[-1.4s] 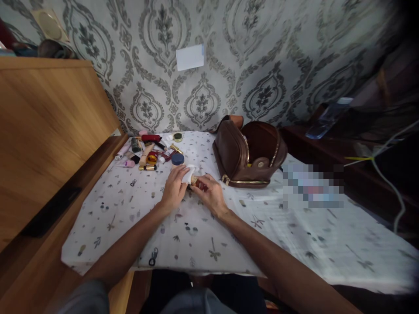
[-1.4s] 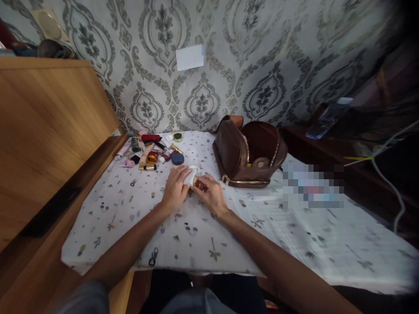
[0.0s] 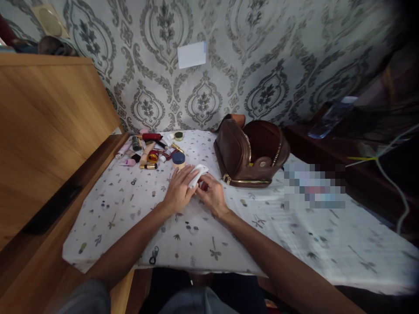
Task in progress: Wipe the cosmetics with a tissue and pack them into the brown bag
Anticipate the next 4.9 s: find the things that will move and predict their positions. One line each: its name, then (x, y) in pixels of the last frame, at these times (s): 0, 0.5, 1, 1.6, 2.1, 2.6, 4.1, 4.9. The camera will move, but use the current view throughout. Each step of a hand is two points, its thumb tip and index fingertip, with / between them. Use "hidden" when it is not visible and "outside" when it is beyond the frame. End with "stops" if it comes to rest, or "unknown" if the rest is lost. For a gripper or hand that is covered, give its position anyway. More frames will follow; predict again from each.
white tissue: (198, 174) (190, 169) (205, 186) (177, 172) (188, 174) (199, 186) (180, 188) (185, 183)
small gold-edged rectangular cosmetic case: (201, 184) (195, 181) (201, 179) (192, 174) (192, 181) (195, 180) (191, 180) (198, 179)
left hand: (196, 183)/(200, 170) (190, 178)/(192, 166) (197, 195)/(209, 185) (178, 174)/(178, 181) (193, 187)/(191, 173) (197, 193)/(198, 198) (175, 186)/(182, 183) (179, 186)/(187, 179)
right hand: (193, 184)/(193, 181) (196, 178)/(197, 179) (207, 172)/(206, 179) (198, 182)/(195, 174) (194, 191)/(200, 166) (195, 191)/(205, 163) (191, 191)/(203, 160) (192, 183)/(202, 162)

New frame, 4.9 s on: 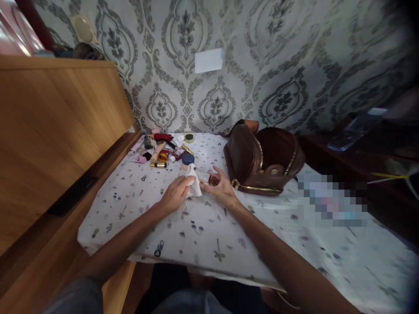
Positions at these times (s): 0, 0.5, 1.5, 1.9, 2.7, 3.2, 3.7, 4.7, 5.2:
white tissue: (193, 183) (171, 188) (171, 187) (171, 187) (171, 187) (171, 187) (171, 187) (171, 187) (174, 187)
small gold-edged rectangular cosmetic case: (206, 181) (210, 171) (280, 136) (274, 146) (266, 152) (264, 153) hidden hidden hidden
left hand: (188, 186)/(196, 180) (170, 182)/(171, 179) (239, 196)/(237, 203) (240, 195)/(237, 204) (240, 195)/(237, 203) (239, 195)/(237, 204) (238, 196)/(236, 204) (220, 195)/(225, 199) (177, 192)/(178, 177)
right hand: (200, 184)/(212, 165) (214, 175)/(211, 167) (292, 145)/(282, 129) (287, 151)/(277, 139) (277, 152)/(261, 143) (276, 152)/(260, 144) unknown

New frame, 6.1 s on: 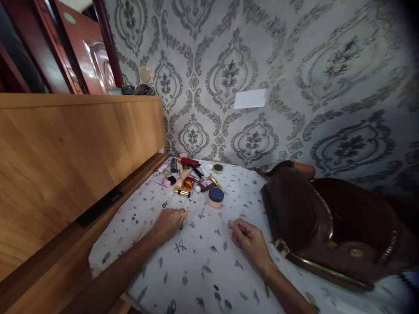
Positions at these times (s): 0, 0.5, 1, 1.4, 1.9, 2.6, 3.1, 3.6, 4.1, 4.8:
white tissue: (185, 215) (184, 214) (183, 213) (184, 207) (183, 209) (184, 209) (184, 207) (172, 200) (156, 178) hidden
left hand: (186, 213)/(183, 222) (184, 210)/(182, 218) (185, 211)/(181, 218) (184, 211)/(181, 218) (184, 210)/(181, 217) (184, 210)/(180, 217) (184, 210)/(180, 218) (174, 203)/(174, 205) (159, 176)/(159, 178) unknown

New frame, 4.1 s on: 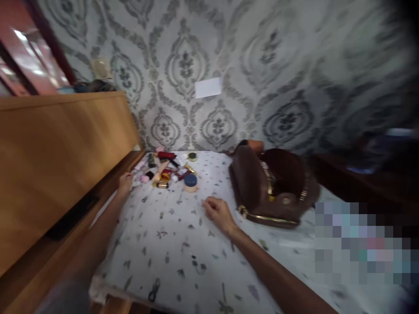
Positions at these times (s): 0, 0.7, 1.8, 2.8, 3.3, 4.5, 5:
white tissue: (132, 177) hidden (183, 222) (187, 199) (177, 209) (180, 203) (182, 208)
beige foundation bottle with black cap: (147, 173) hidden (196, 203) (191, 218) (188, 221) (189, 219) (186, 219)
right hand: (200, 201)/(207, 212) (199, 200)/(206, 213) (195, 216)/(192, 208) (195, 223)/(187, 208) (189, 229)/(185, 213) (184, 235)/(186, 211) (188, 231)/(185, 217)

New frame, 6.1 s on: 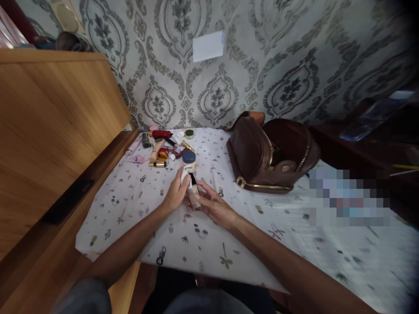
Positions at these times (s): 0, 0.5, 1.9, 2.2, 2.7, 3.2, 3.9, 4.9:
white tissue: (186, 174) (186, 176) (203, 193) (205, 195) (201, 191) (188, 183) (204, 196) (200, 192)
beige foundation bottle with black cap: (194, 191) (196, 188) (205, 179) (207, 177) (202, 184) (198, 191) (206, 178) (203, 185)
left hand: (189, 174)/(190, 165) (188, 176)/(188, 164) (198, 192)/(211, 187) (201, 196)/(214, 192) (196, 189)/(207, 186) (187, 177)/(194, 171) (200, 194)/(215, 194) (197, 189)/(209, 184)
right hand: (195, 195)/(191, 181) (200, 188)/(196, 178) (208, 178)/(206, 176) (210, 177)/(210, 175) (205, 183)/(204, 181) (200, 188)/(197, 184) (208, 181)/(208, 178) (206, 184)/(203, 185)

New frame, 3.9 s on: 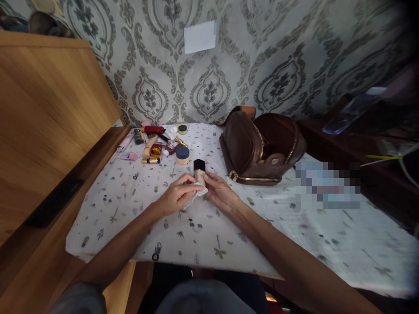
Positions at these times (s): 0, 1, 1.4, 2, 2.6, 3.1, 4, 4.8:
white tissue: (198, 191) (195, 187) (204, 197) (185, 181) (204, 197) (192, 186) (208, 199) (186, 180)
beige foundation bottle with black cap: (200, 173) (197, 180) (202, 175) (195, 186) (201, 175) (196, 181) (204, 175) (198, 188)
left hand: (194, 189)/(209, 189) (191, 185)/(203, 179) (199, 197)/(214, 194) (183, 175)/(190, 168) (199, 195)/(212, 194) (188, 182)/(198, 177) (202, 199)/(213, 196) (183, 175)/(190, 170)
right hand: (202, 176)/(202, 173) (200, 179)/(197, 180) (202, 175)/(201, 176) (195, 181)/(193, 178) (204, 175)/(202, 176) (200, 177)/(198, 173) (207, 169)/(202, 176) (197, 179)/(196, 181)

